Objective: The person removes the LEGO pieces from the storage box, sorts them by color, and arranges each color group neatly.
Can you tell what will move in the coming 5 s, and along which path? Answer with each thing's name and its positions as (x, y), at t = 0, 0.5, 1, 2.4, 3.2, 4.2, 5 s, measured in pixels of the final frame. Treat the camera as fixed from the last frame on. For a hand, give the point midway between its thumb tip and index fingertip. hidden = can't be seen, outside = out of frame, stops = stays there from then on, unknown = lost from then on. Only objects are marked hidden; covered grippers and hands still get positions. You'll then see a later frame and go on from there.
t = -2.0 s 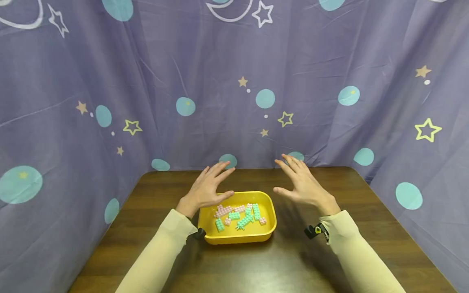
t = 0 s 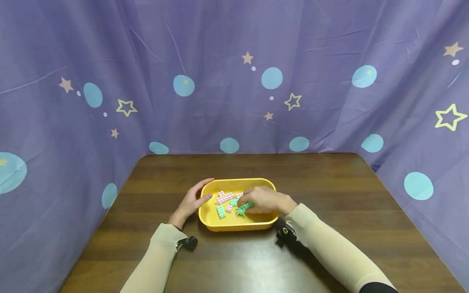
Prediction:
long mint green brick with axles: (245, 208) (256, 190) (286, 182) (296, 197) stops
right hand: (237, 210) (247, 192) (277, 184) (288, 199) (264, 185) (229, 201) (230, 203)

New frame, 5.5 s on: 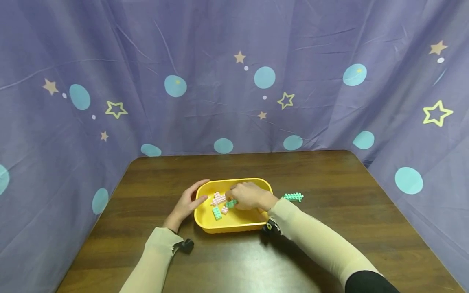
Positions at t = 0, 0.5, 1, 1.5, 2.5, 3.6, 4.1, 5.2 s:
mint green rectangular brick: (232, 203) (232, 202) (242, 192) (267, 175) (310, 188) (312, 197) stops
right hand: (226, 204) (226, 203) (236, 194) (261, 178) (306, 188) (309, 197) (306, 193) (240, 193)

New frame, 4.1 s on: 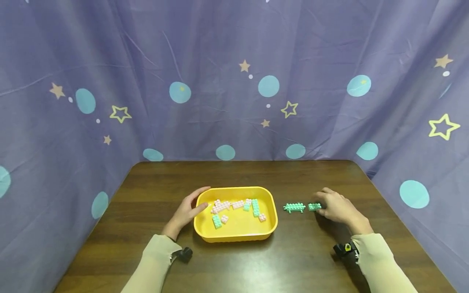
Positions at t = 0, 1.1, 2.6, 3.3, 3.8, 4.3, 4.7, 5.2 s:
small mint green square brick: (246, 208) (246, 208) (248, 207) (248, 206) (252, 198) (270, 193) (285, 199) (290, 216)
right hand: (309, 203) (242, 200) (240, 207) (241, 206) (243, 199) (262, 194) (279, 200) (282, 217)

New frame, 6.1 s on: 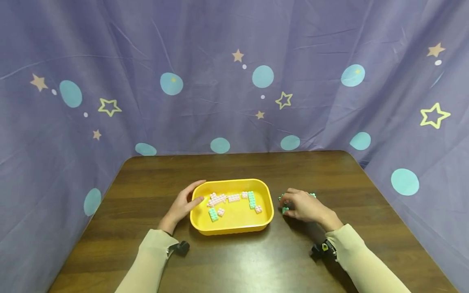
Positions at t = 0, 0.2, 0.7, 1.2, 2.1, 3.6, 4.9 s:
small mint green square brick: (253, 205) (253, 205) (253, 205) (252, 205) (251, 204) (265, 188) (294, 206)
right hand: (277, 209) (273, 199) (247, 196) (245, 203) (246, 206) (257, 189) (286, 207)

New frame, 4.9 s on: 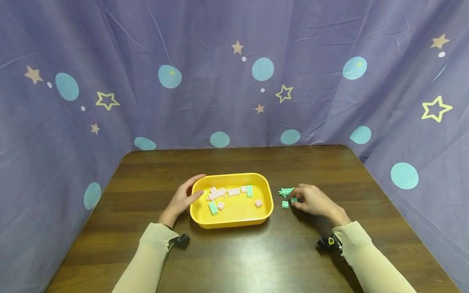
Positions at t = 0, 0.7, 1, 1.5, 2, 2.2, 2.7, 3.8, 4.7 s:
mint green rectangular brick: (250, 191) (250, 191) (250, 191) (250, 191) (250, 191) (250, 191) (249, 190) (251, 191) (264, 182)
right hand: (285, 202) (285, 205) (286, 204) (269, 187) (246, 186) (244, 188) (245, 191) (246, 193) (257, 183)

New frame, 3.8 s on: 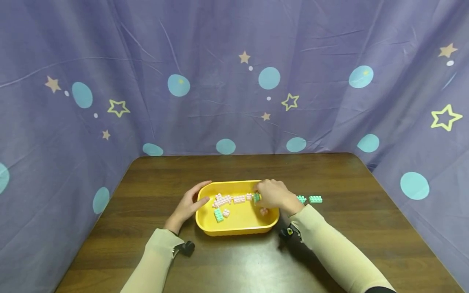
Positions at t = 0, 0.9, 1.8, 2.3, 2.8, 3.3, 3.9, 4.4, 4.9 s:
mint green rectangular brick: (257, 197) (270, 189) (301, 197) (307, 206) (310, 211) stops
right hand: (252, 200) (263, 190) (293, 199) (301, 208) (303, 211) (302, 212) (303, 212) (275, 191) (233, 198)

